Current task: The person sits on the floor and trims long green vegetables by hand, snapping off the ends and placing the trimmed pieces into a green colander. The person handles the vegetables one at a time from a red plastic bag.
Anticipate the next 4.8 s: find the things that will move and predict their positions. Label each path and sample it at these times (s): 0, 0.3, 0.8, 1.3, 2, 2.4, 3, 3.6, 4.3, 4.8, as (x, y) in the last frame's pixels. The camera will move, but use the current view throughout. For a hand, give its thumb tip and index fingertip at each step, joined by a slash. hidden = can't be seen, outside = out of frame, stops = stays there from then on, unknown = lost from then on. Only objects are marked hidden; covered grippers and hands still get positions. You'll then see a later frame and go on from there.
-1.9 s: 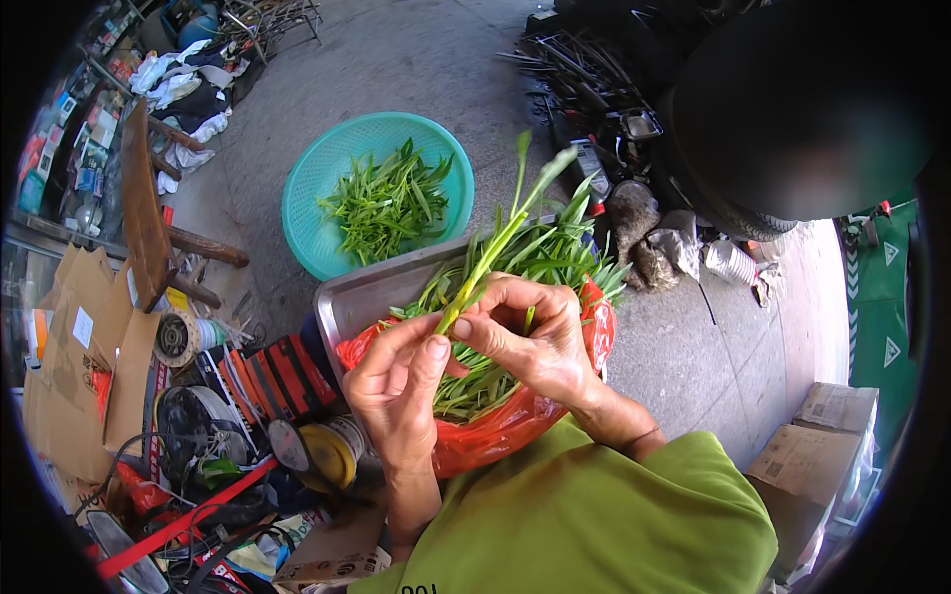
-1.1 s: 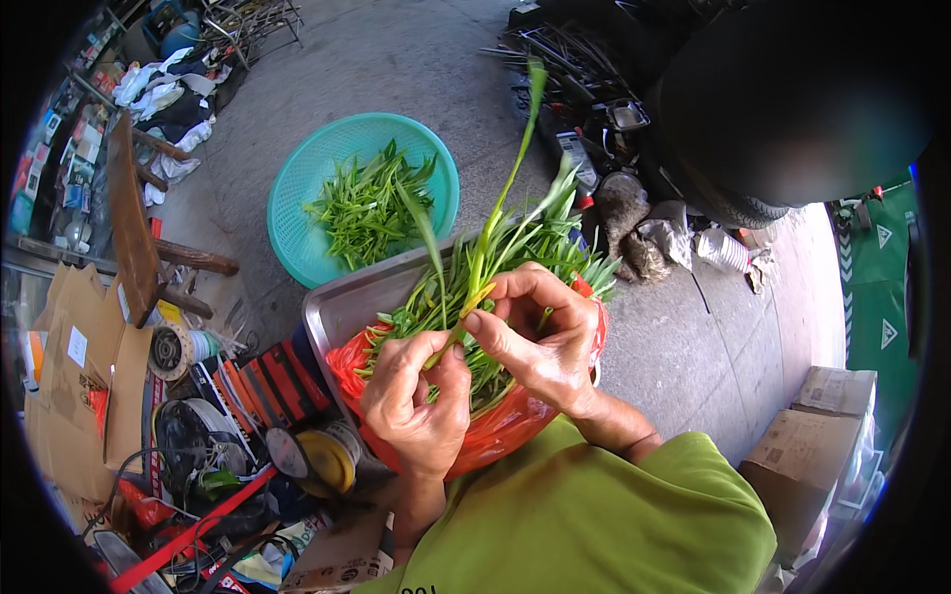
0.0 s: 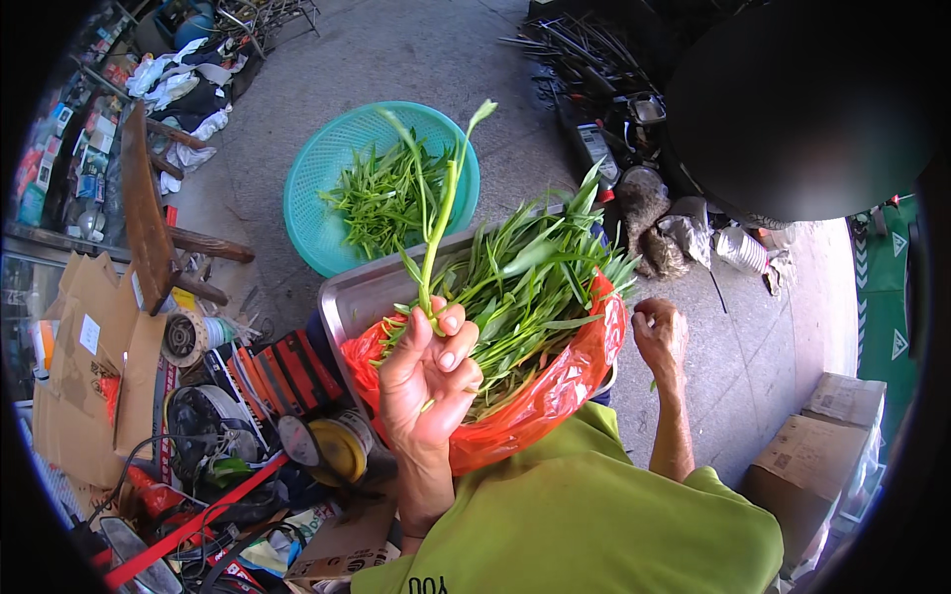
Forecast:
long green vegetable stalk: (441, 223) (454, 235) (449, 253) (445, 365) hidden hidden hidden hidden hidden hidden
long green vegetable stalk: hidden hidden hidden hidden hidden hidden hidden hidden (422, 317) (404, 363)
left hand: (405, 311)/(434, 299) (397, 312)/(433, 292) (435, 328)/(439, 302) (450, 370)/(443, 359) (253, 403)/(265, 394) (350, 380)/(350, 374) (295, 354)/(308, 349) (322, 362)/(318, 352) (398, 358)/(394, 347) (404, 377)/(407, 374)
right hand: (634, 316)/(640, 311) (633, 314)/(641, 308) (639, 314)/(643, 297) (507, 379)/(452, 349) (331, 185)/(301, 179) (427, 294)/(436, 291) (456, 308)/(438, 308) (453, 310)/(446, 307) (456, 304)/(443, 285) (441, 377)/(414, 356)

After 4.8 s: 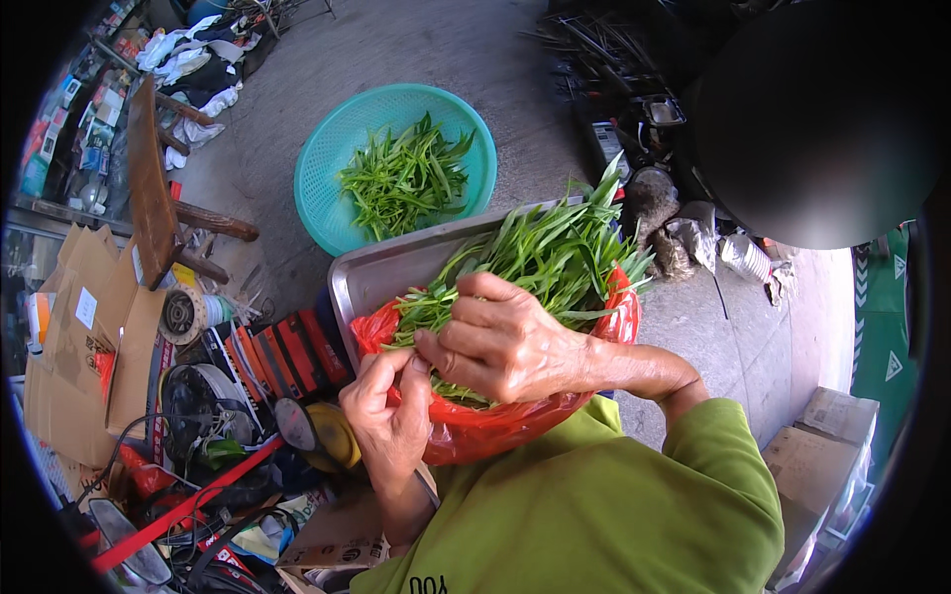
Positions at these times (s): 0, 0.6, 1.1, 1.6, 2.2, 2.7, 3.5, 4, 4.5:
long green vegetable stalk: hidden hidden hidden hidden (410, 259) (455, 246) (398, 343) hidden hidden
left hand: (416, 361)/(419, 358) (309, 386)/(312, 376) (344, 369)/(337, 364) (425, 321)/(424, 308) (330, 324)/(324, 311) (378, 322)/(367, 304) (384, 366)/(343, 325) (349, 404)/(341, 396) (324, 338)/(323, 333)
right hand: (455, 362)/(430, 339) (391, 215)/(383, 197) (439, 312)/(441, 305) (437, 310)/(431, 292) (469, 287)/(466, 203) (489, 316)/(478, 283) (415, 339)/(421, 330) (377, 191)/(355, 179) (486, 354)/(480, 327)

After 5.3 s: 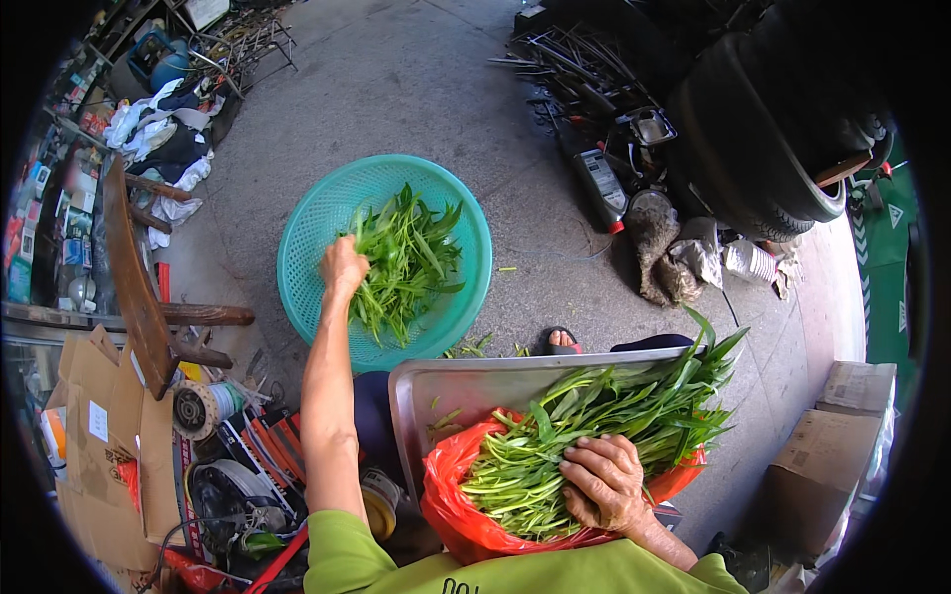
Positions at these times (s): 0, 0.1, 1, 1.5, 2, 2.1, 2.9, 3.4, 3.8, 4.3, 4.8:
left hand: (364, 259)/(354, 238) (348, 255)/(338, 240) (365, 357)/(360, 350) (371, 334)/(368, 330) (370, 339)/(365, 335) (383, 329)/(380, 329) (416, 328)/(416, 303) (352, 261)/(327, 259) (364, 230)/(329, 238) (429, 415)/(419, 380) (508, 486)/(506, 469)
right hand: (565, 487)/(564, 464) (565, 485)/(563, 464) (540, 505)/(533, 491) (539, 487)/(531, 471) (542, 485)/(535, 469) (551, 482)/(546, 464) (556, 476)/(547, 454) (557, 474)/(547, 453) (554, 470)/(545, 449) (549, 478)/(546, 457) (531, 456)/(531, 437)

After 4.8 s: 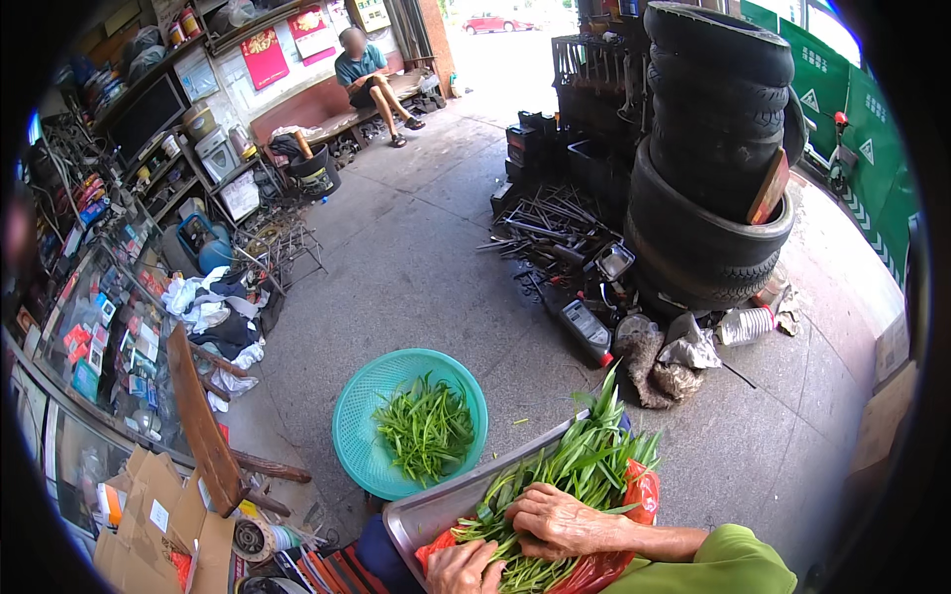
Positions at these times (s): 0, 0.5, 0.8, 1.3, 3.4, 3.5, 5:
red plastic bag of greens: (587, 569) (587, 569) (587, 569) (567, 571) (529, 553) (526, 550) (549, 584)
left hand: (500, 563)/(497, 551) (519, 581)/(520, 558) (497, 559)/(495, 547) (475, 548)/(467, 541) (522, 585)/(435, 567) (520, 581)/(432, 564) (475, 537)/(467, 524)
right hand: (526, 547)/(521, 531) (537, 550)/(513, 534) (549, 541)/(526, 505) (580, 549)/(531, 498) (587, 529)/(582, 518) (591, 536)/(587, 526) (546, 515)/(531, 501)

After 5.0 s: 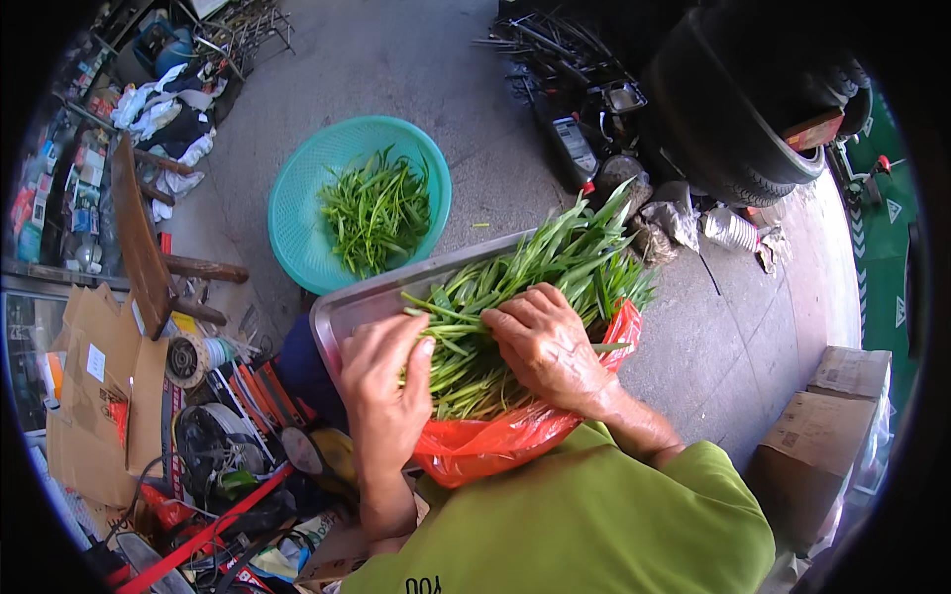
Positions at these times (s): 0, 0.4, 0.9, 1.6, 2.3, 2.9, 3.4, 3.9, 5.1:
long green vegetable stalk: (453, 315) (451, 306) (400, 202) (470, 351) (362, 173) hidden hidden hidden hidden
long green vegetable stalk: hidden hidden hidden hidden hidden hidden (396, 407) (346, 339) (434, 319)
left hand: (419, 351)/(412, 331) (422, 332)/(390, 299) (370, 323)/(373, 310) (448, 385)/(447, 365) (263, 434)/(265, 424) (310, 421)/(306, 412) (368, 422)/(357, 404) (261, 417)/(259, 405) (396, 374)/(384, 364)
right hand: (505, 340)/(493, 316) (507, 333)/(492, 305) (594, 257)/(603, 221) (468, 390)/(448, 367) (365, 222)/(343, 207) (468, 361)/(459, 351) (441, 409)/(401, 375) (483, 340)/(438, 258) (503, 266)/(497, 272)

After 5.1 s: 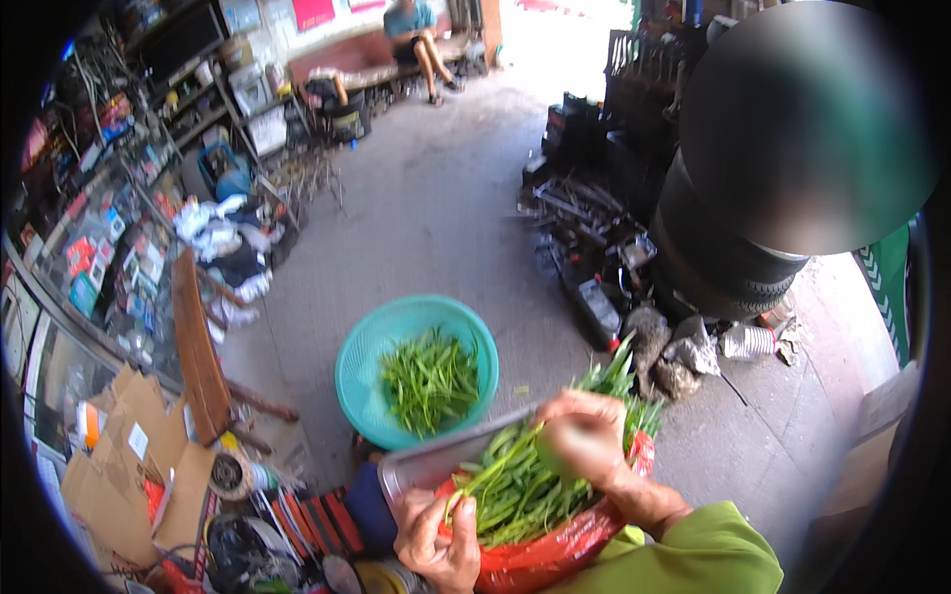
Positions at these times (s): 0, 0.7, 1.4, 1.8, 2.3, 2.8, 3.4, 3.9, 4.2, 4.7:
long green vegetable stalk: (493, 465) (488, 474) (458, 474) (384, 327) hidden hidden hidden hidden hidden hidden
long green vegetable stalk: hidden hidden hidden hidden hidden (469, 480) (401, 369) hidden hidden hidden
long green vegetable stalk: hidden hidden hidden hidden hidden hidden hidden (484, 477) (462, 488) (430, 442)
left hand: (463, 506)/(454, 498) (461, 501)/(453, 493) (409, 526)/(406, 511) (366, 543)/(360, 538) (367, 539)/(362, 532) (457, 490)/(448, 479) (433, 484)/(431, 481) (461, 491)/(466, 481) (416, 505)/(415, 500) (382, 503)/(380, 493)
right hand: (544, 423)/(540, 428) (495, 506)/(468, 485) (429, 494)/(425, 488) (397, 387)/(374, 374) (485, 477)/(490, 471) (479, 484)/(476, 487) (421, 392)/(416, 386) (502, 438)/(495, 428) (510, 457)/(497, 449) (494, 469)/(466, 456)

